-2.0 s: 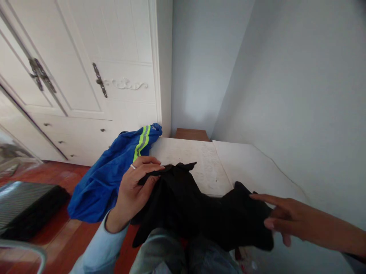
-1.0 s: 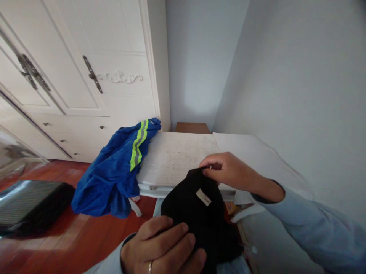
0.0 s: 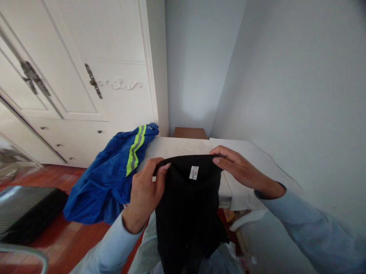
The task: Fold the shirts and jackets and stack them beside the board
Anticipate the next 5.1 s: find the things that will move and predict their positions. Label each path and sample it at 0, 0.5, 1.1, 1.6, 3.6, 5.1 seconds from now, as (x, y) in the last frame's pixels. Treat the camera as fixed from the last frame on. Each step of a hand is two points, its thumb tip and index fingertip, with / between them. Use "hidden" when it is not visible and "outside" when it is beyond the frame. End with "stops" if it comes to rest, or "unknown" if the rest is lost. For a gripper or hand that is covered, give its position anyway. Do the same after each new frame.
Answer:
black short-sleeved collared shirt: (189, 213) (179, 208) (198, 197) (212, 204) (203, 187) (191, 177)
left hand: (165, 165)/(167, 164) (175, 150)/(169, 146) (153, 178)/(151, 154) (101, 142)/(136, 135) (110, 115)/(116, 116) (149, 159)/(139, 155)
right hand: (212, 159)/(209, 162) (196, 207)/(190, 185) (257, 164)/(256, 168) (312, 166)/(307, 160) (289, 128)/(289, 130) (257, 164)/(251, 163)

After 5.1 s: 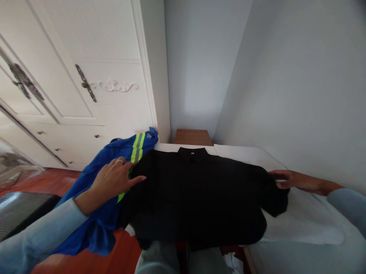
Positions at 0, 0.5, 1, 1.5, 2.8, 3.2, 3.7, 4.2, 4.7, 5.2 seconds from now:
black short-sleeved collared shirt: (193, 198) (193, 200) (194, 201) (194, 200) (190, 191) (190, 190) (191, 190) (193, 189) (190, 190) (187, 190)
left hand: (144, 175)/(132, 169) (130, 143)/(129, 147) (118, 149)/(113, 142) (182, 166)/(175, 158) (177, 155)/(172, 148) (177, 155)/(172, 148) (178, 153)/(172, 147) (189, 159)/(184, 151) stops

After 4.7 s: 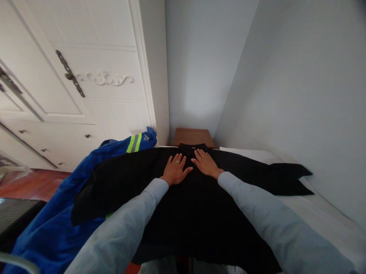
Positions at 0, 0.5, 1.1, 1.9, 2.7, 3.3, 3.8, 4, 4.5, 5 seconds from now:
right hand: (191, 159)/(194, 151) (183, 158)/(186, 148) (179, 156)/(181, 150) (292, 177)/(297, 176) (316, 184)/(313, 177) (286, 189)/(274, 176) (278, 164)/(267, 161) (281, 168)/(273, 166) (286, 172)/(279, 171) (287, 161)/(281, 159)

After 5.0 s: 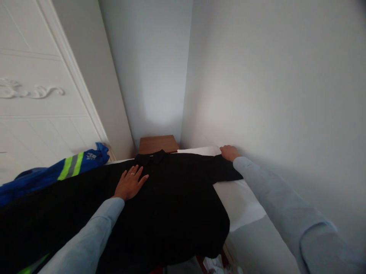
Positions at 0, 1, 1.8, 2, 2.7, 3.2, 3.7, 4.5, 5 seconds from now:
black short-sleeved collared shirt: (154, 207) (154, 206) (155, 206) (155, 205) (154, 206) (152, 211) (146, 212) stops

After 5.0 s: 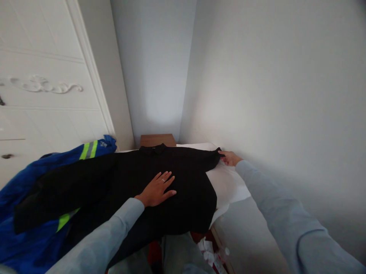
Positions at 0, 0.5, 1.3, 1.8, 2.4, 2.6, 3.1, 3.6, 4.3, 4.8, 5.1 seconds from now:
black short-sleeved collared shirt: (150, 193) (154, 189) (156, 180) (155, 192) (156, 194) (155, 194) (151, 189) (150, 190) (154, 196) stops
left hand: (175, 193)/(175, 178) (195, 161)/(190, 158) unknown
right hand: (217, 152)/(220, 155) (216, 150)/(218, 153) (195, 170)/(187, 167) (200, 180)/(192, 172) (204, 175)/(200, 176) (206, 173)/(200, 175) (182, 156)/(182, 150) (183, 156)/(184, 150) (176, 176)/(172, 168) (173, 165)/(166, 160) (168, 162)/(163, 161)

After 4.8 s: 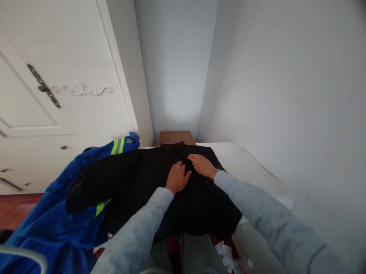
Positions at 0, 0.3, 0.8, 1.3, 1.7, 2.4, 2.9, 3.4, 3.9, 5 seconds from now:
left hand: (190, 172)/(186, 165) (191, 172)/(185, 164) (192, 174)/(188, 166) (192, 174)/(189, 166) (190, 173)/(186, 165) (188, 173)/(184, 165) (188, 172)/(185, 164) (189, 172)/(184, 164) (189, 172)/(185, 164) (80, 174)/(74, 180)
right hand: (193, 164)/(185, 158) (187, 161)/(182, 159) (183, 158)/(180, 157) (180, 156)/(179, 157) (180, 153)/(177, 152) (186, 165)/(176, 159) (199, 197)/(193, 183) (218, 185)/(215, 176) (227, 185)/(221, 176) (223, 183)/(216, 178)

